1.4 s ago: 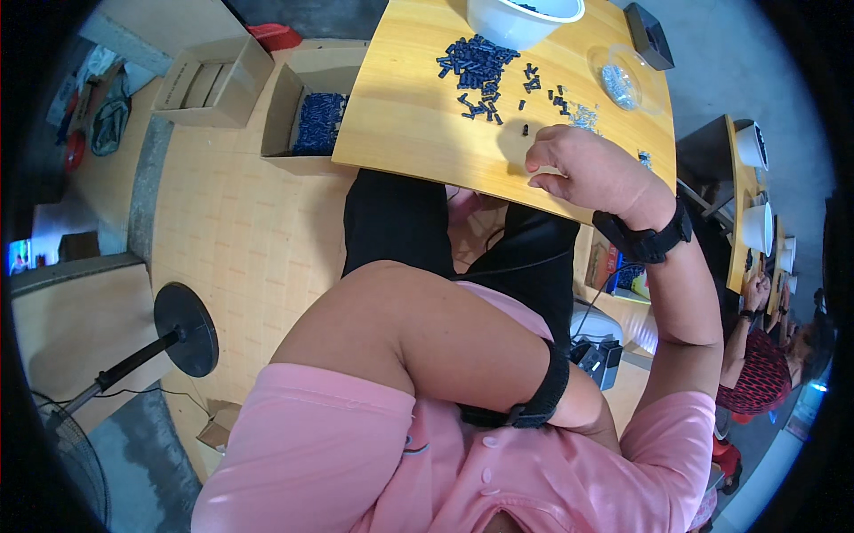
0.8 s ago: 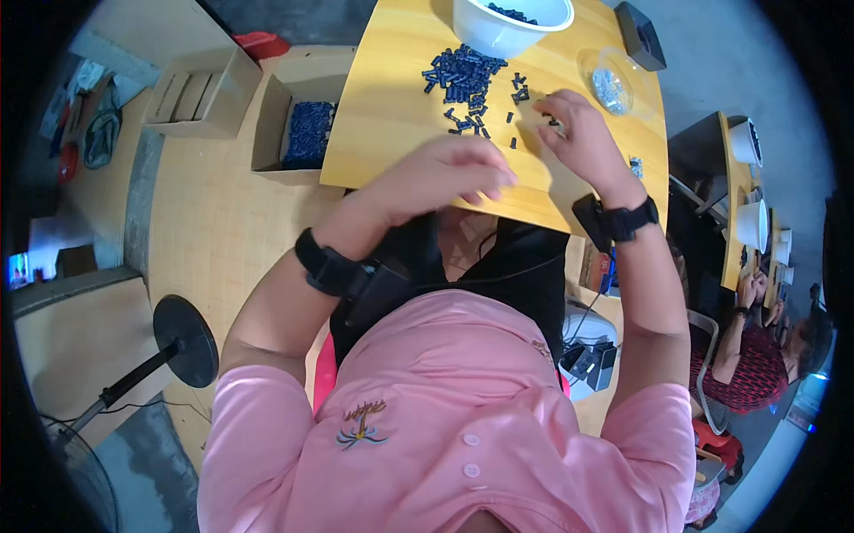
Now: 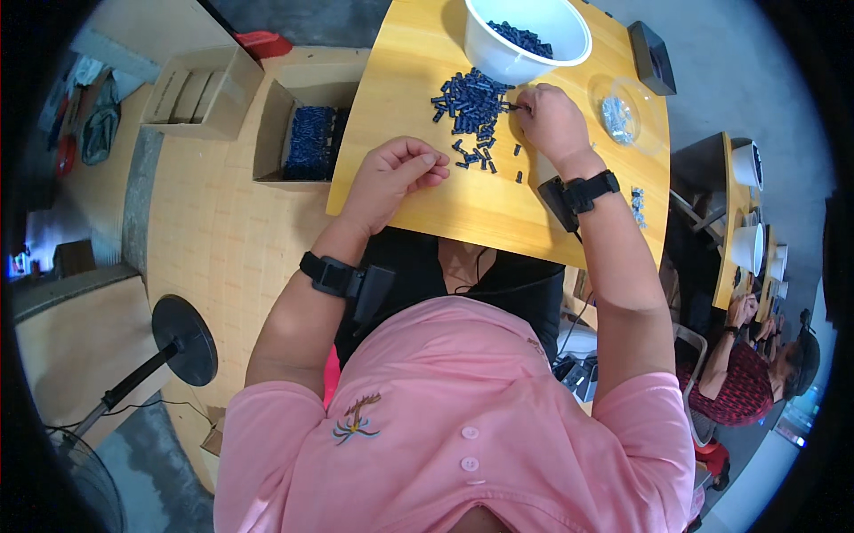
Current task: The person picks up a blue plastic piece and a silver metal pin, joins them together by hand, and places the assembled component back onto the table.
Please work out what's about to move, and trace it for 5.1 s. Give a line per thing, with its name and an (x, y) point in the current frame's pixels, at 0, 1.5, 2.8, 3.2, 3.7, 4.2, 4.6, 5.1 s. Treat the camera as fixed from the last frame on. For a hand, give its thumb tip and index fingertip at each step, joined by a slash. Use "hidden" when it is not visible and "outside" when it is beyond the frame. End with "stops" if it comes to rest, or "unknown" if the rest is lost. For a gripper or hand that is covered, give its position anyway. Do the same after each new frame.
dark blue plastic piece: (512, 107) (522, 198) (530, 217) (499, 188) (473, 176) stops
left hand: (429, 155)/(436, 154) (509, 194)/(514, 187) (523, 217)/(527, 212) (494, 194)/(494, 192) (470, 183)/(470, 178) (463, 182)/(465, 178) stops
right hand: (526, 110)/(526, 107) (529, 210)/(527, 192) (525, 229)/(532, 212) (527, 221)/(535, 203) (570, 219)/(574, 215) (600, 211)/(601, 207) (590, 205)/(591, 204) (581, 201)/(583, 201)

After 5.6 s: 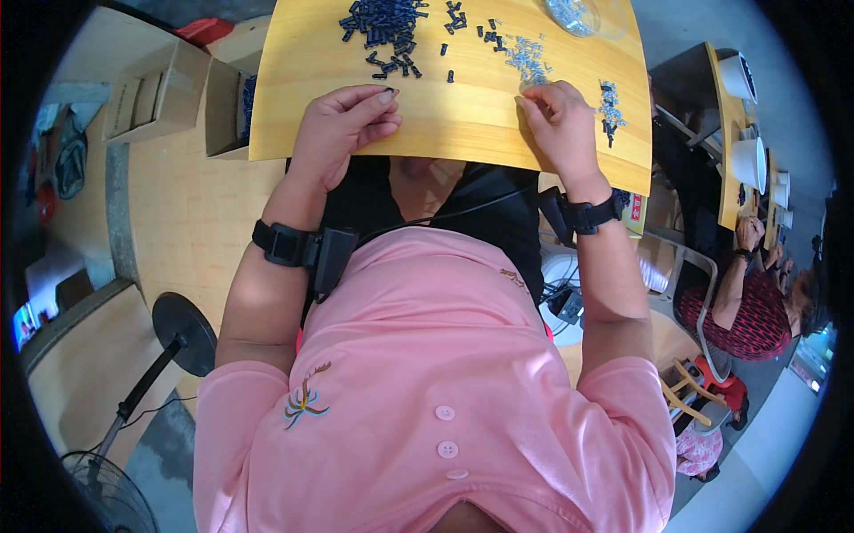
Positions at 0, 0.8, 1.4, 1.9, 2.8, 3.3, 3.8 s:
dark blue plastic piece: (390, 91) (446, 125) (442, 127) (425, 110) (416, 96) (428, 105) (441, 114)
silver metal pin: (519, 95) (461, 124) (447, 128) (430, 112) (421, 97) (433, 107) (445, 116)
short dark blue plastic cap: (450, 76) (450, 76) (450, 76) (450, 76) (446, 93) (440, 112) (462, 110)
left hand: (384, 95)/(392, 93) (438, 133)/(443, 124) (439, 136)/(442, 131) (421, 121)/(424, 118) (412, 107)/(416, 103) (428, 113)/(434, 111) (436, 123)/(442, 115)
right hand: (530, 101)/(533, 98) (469, 122)/(462, 111) (457, 134)/(451, 124) (463, 112)/(460, 85) (459, 100)/(465, 93) (445, 121)/(448, 109) (472, 109)/(467, 93)

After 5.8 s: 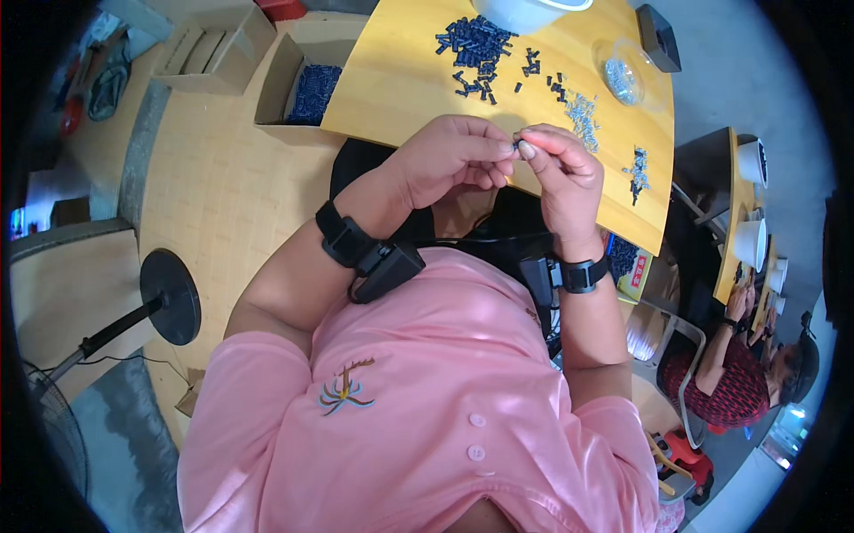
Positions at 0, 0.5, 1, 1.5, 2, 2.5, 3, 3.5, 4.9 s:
left hand: (504, 144)/(512, 153) (495, 138)/(506, 148) (508, 140)/(518, 152) (510, 135)/(516, 145) (495, 150)/(491, 159) (494, 168)/(494, 172) (489, 173)/(484, 178) (371, 106)/(375, 109) (420, 92)/(425, 86)
right hand: (524, 153)/(524, 138) (509, 159)/(507, 131) (515, 163)/(530, 137) (513, 156)/(527, 132) (493, 163)/(515, 162) (493, 180)/(509, 182) (490, 192)/(506, 191) (515, 175)/(529, 174) (508, 47)/(499, 40)

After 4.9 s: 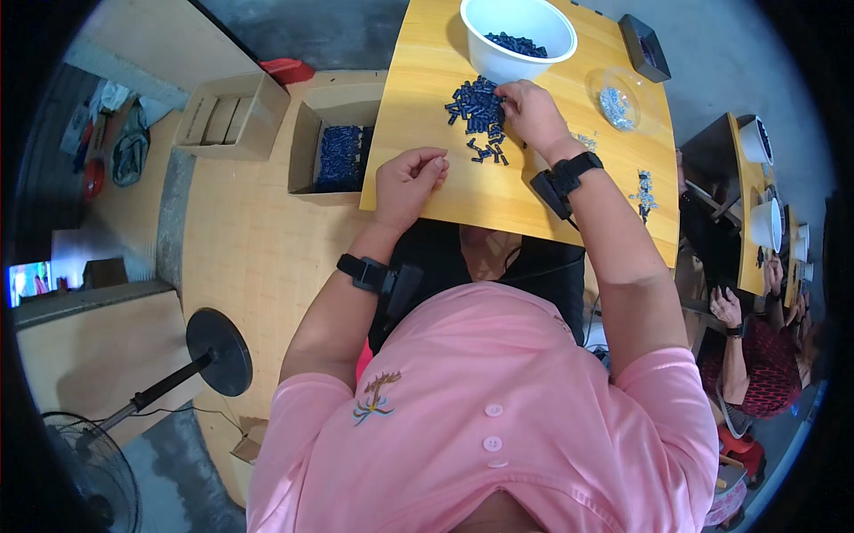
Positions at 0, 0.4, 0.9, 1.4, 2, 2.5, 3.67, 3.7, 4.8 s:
dark blue plastic piece: hidden hidden hidden (512, 113) (509, 185) (524, 185) (521, 191) (521, 193) (476, 174)
left hand: (439, 161)/(443, 153) (439, 162)/(442, 155) (437, 160)/(439, 153) (438, 160)/(441, 153) (495, 179)/(497, 176) (512, 186)/(516, 184) (512, 189)/(516, 188) (512, 190)/(515, 188) (469, 175)/(474, 173)
right hand: (510, 101)/(500, 94) (514, 106)/(507, 103) (533, 118)/(532, 115) (516, 112)/(518, 110) (522, 195)/(524, 186) (536, 191)/(535, 179) (523, 204)/(530, 189) (523, 204)/(529, 189) (597, 189)/(599, 189)

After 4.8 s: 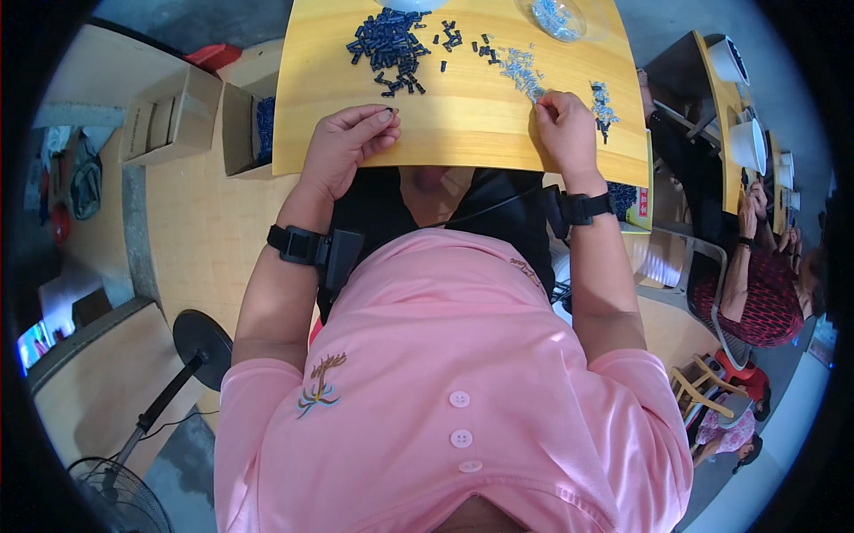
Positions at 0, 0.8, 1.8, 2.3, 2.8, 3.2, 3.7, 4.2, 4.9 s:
dark blue plastic piece: (391, 111) hidden (387, 110) (387, 110) (386, 110) (386, 109) (387, 109) (411, 116) (443, 130)
silver metal pin: hidden hidden hidden hidden hidden hidden hidden (487, 114) (448, 131)
right hand: (542, 106)/(544, 106) (524, 104)/(527, 104) (538, 112)/(540, 111) (555, 114)/(559, 114) (561, 104)/(564, 104) (551, 107)/(552, 104) (548, 108)/(550, 105) (493, 116)/(493, 107) (455, 127)/(452, 121)

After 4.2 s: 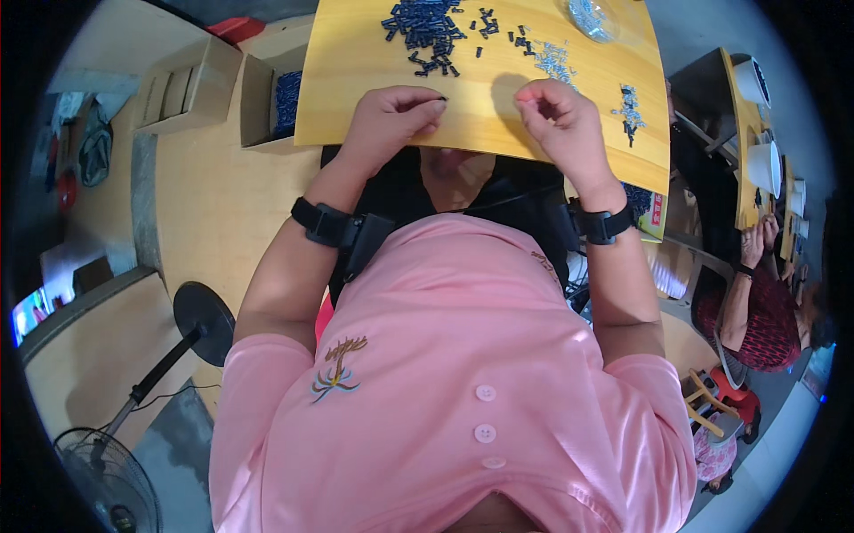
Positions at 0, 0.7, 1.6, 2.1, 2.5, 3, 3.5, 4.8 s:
dark blue plastic piece: (442, 99) (473, 115) (472, 110) (474, 102) (471, 102) (467, 96) (465, 94) (438, 93)
silver metal pin: (519, 104) (480, 116) (478, 111) (488, 99) (474, 101) (470, 99) (468, 96) (442, 95)
left hand: (438, 104)/(439, 100) (469, 121)/(471, 117) (466, 120)/(465, 112) (470, 112)/(469, 104) (469, 111)/(468, 107) (460, 98)/(465, 98) (460, 91)/(469, 96) (431, 92)/(439, 93)
right hand: (524, 106)/(525, 98) (488, 112)/(485, 106) (486, 109)/(482, 103) (493, 100)/(489, 94) (485, 101)/(478, 93) (474, 113)/(470, 84) (468, 107)/(467, 82) (483, 49)/(486, 51)

